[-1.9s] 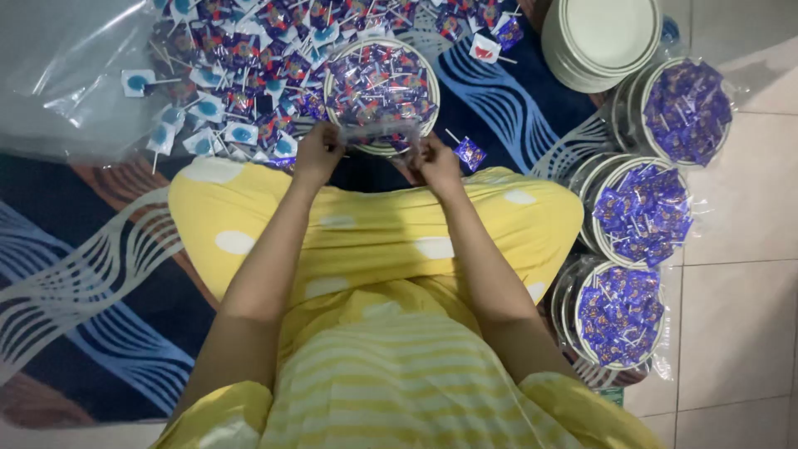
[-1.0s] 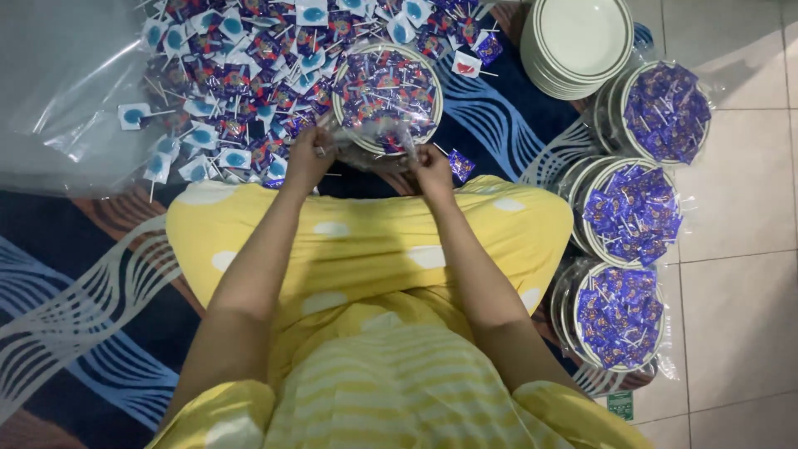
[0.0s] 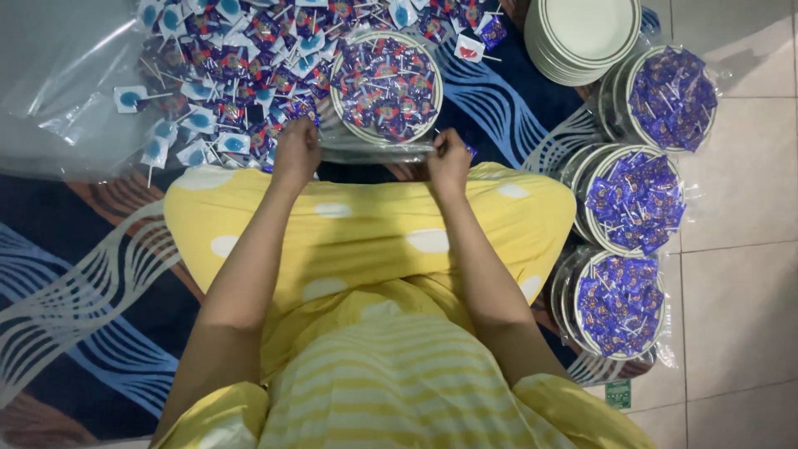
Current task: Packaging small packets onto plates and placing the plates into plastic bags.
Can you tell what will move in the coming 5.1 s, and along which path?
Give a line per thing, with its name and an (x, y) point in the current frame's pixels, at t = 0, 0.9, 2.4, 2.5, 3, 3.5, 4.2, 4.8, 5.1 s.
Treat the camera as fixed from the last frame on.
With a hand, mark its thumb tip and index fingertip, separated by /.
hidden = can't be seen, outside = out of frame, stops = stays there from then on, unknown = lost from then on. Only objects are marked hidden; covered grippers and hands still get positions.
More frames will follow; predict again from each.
bagged plate of red and purple lollipops: (387, 87) (386, 87) (401, 85) (401, 84) (340, 20) (248, 20) (272, 30) (322, 52) (377, 92)
left hand: (313, 141)/(312, 141) (307, 153)/(303, 149) (373, 96)/(369, 93) (367, 96)/(365, 95) (296, 65)/(286, 53) (224, 65)/(208, 68) (241, 78)/(234, 77) (264, 89)/(260, 79) (310, 95)/(304, 76)
right hand: (433, 150)/(436, 145) (431, 155)/(430, 151) (462, 164)/(458, 157) (482, 170)/(479, 164) (496, 128)/(491, 112) (402, 197)/(405, 189) (376, 218)/(382, 209) (410, 153)/(409, 153) (418, 127)/(407, 130)

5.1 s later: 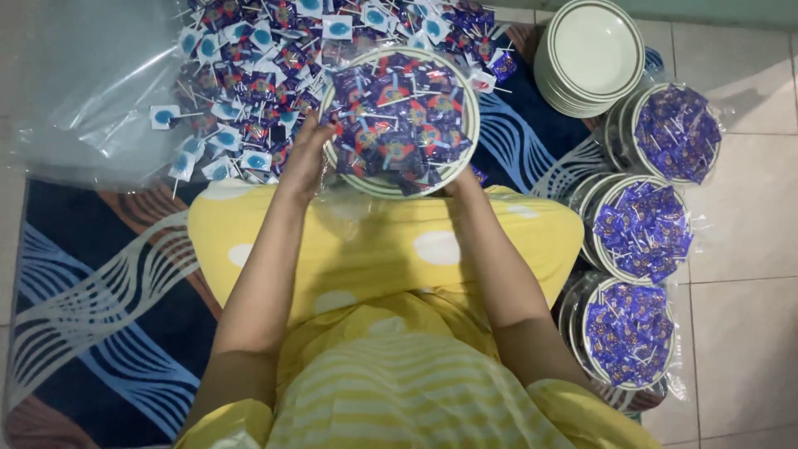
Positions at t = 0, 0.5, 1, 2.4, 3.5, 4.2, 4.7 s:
bagged plate of red and purple lollipops: (399, 122) (422, 136) (427, 145) outside (647, 439) stops
stack of bagged plates of purple lollipops: (623, 332) (623, 332) (623, 332) (623, 332) (623, 332) (627, 325) (640, 331)
left hand: (338, 123)/(332, 105) (349, 128)/(355, 120) (374, 146)/(386, 129) (600, 440)/(603, 431) (619, 373)/(616, 370) (595, 287)/(595, 279) (604, 278)/(608, 247)
right hand: (435, 155)/(425, 157) (497, 131)/(466, 124) (490, 154)/(470, 144) outside outside (671, 353)/(637, 341) (671, 349)/(677, 349)

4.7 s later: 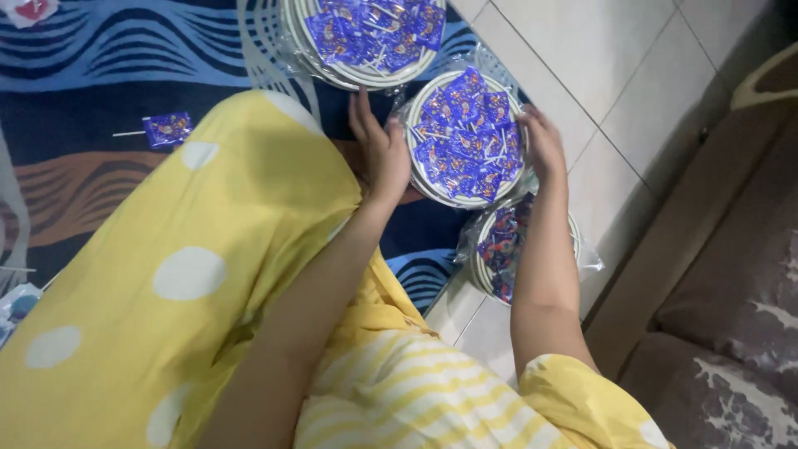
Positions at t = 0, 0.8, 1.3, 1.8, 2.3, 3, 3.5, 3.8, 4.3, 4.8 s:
stack of bagged plates of purple lollipops: (466, 138) (442, 123) (442, 123) (442, 123) (442, 123) (442, 123) hidden hidden hidden hidden
stack of bagged plates of purple lollipops: (369, 30) (376, 9) (389, 7) (170, 217) stops
empty cream plate with green rim: hidden outside outside outside outside (48, 118) (54, 138) (34, 169) (32, 191) (32, 191)
left hand: (393, 121)/(362, 88) (300, 24)/(293, 37) (306, 12)/(313, 41) outside outside (4, 198)/outside (0, 218)/(10, 214) outside outside outside
right hand: (517, 112)/(525, 102) outside outside/(450, 13) outside outside (62, 88)/(66, 62) (58, 124)/(53, 86) (20, 167)/outside outside (13, 353)/outside

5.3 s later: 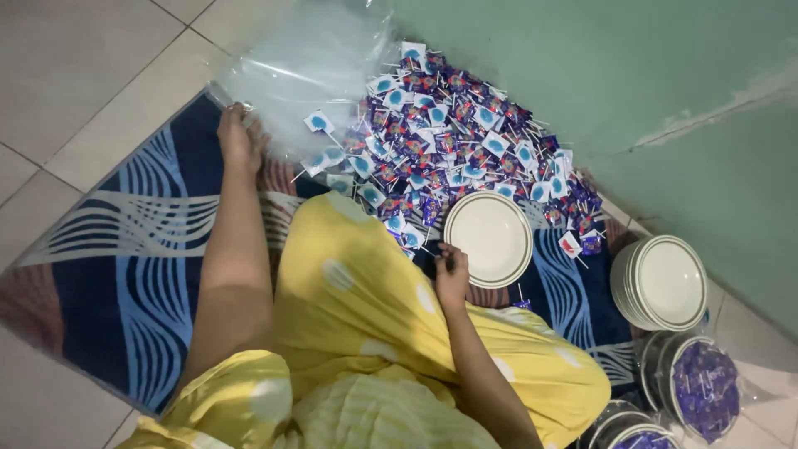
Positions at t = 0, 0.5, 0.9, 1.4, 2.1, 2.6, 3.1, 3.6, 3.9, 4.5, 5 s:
clear plastic bag: hidden hidden hidden hidden hidden hidden hidden hidden (295, 94) (291, 89) outside
left hand: (241, 102)/(241, 103) (257, 132)/(235, 118) (243, 115)/(211, 112) (211, 100)/(208, 103) (229, 125)/(224, 123) (229, 104)/(214, 95) (231, 82)/(233, 89) (237, 69)/(239, 64) (233, 99)/(239, 87) (231, 82)/(228, 79) outside

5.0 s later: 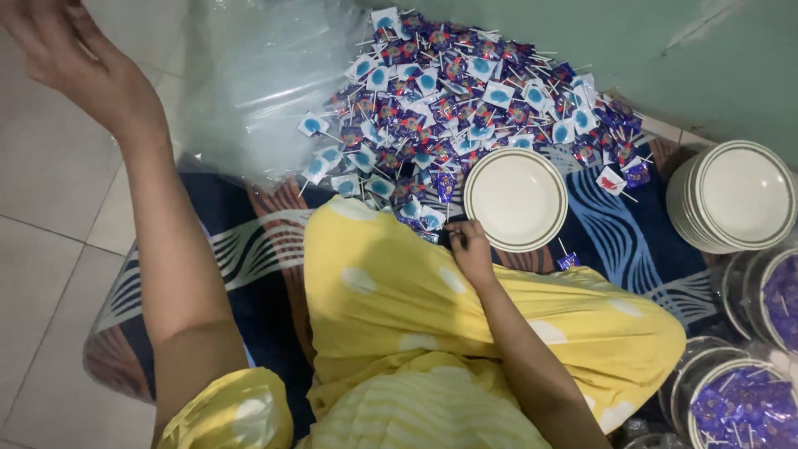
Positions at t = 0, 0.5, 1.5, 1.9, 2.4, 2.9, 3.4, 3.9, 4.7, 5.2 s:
empty cream plate with green rim: (515, 200) (515, 200) (515, 200) (515, 200) (504, 196) (538, 213) (527, 213) (523, 214) (520, 204) (517, 192)
clear plastic bag: (162, 37) (381, 98) (513, 161) (591, 139) (535, 116) (456, 95) (458, 117) (441, 122) (416, 124) (413, 133)
left hand: (64, 9)/outside (335, 71)/(338, 59) (449, 143)/(451, 135) (475, 138)/(514, 132) (482, 159)/(477, 133) (450, 166)/(467, 138) (467, 192)/(472, 170) (455, 191)/(469, 179) (456, 153)/(466, 153) (463, 173)/(429, 147)
right hand: (456, 236)/(447, 227) (464, 199)/(465, 184) (566, 189)/(589, 152) (687, 158)/(731, 130) (525, 213)/(541, 211) (574, 225)/(584, 208) (562, 223)/(574, 204) (559, 223)/(571, 200) (557, 219)/(575, 201) (536, 229)/(567, 214)

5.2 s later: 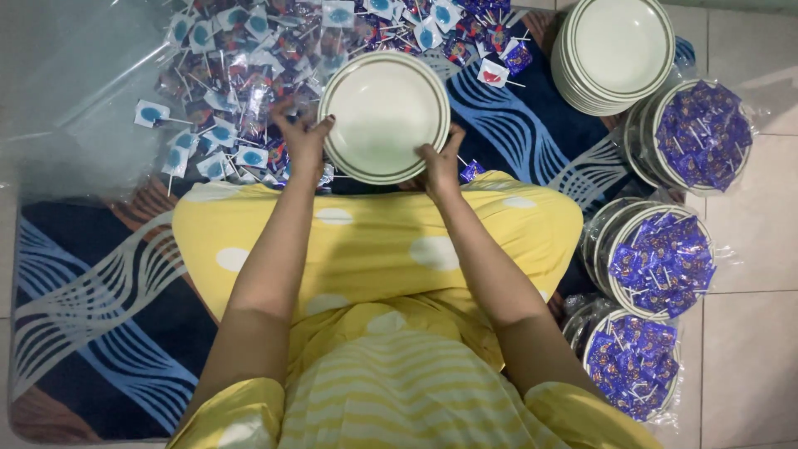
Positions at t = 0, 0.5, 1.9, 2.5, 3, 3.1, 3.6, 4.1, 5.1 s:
empty cream plate with green rim: (384, 117) (388, 104) (408, 104) (464, 100) (449, 105) (449, 110) (444, 115) stops
clear plastic bag: (256, 87) (266, 74) (408, 84) (444, 122) (435, 127) (435, 128) (433, 138) (441, 138) (443, 131)
left hand: (330, 115)/(284, 98) (343, 117)/(319, 99) (364, 118)/(365, 122) (404, 222)/(379, 134) (375, 203)/(374, 201) (369, 197)/(370, 194) (372, 188)/(373, 172) (392, 188)/(397, 176) (398, 134)/(406, 139)
right hand: (415, 150)/(443, 124) (405, 143)/(442, 116) (434, 141)/(448, 133) (460, 140)/(493, 147) (443, 144)/(486, 152) (437, 144)/(473, 152) (439, 232)/(443, 228) (465, 184)/(479, 173) (473, 172)/(492, 157)

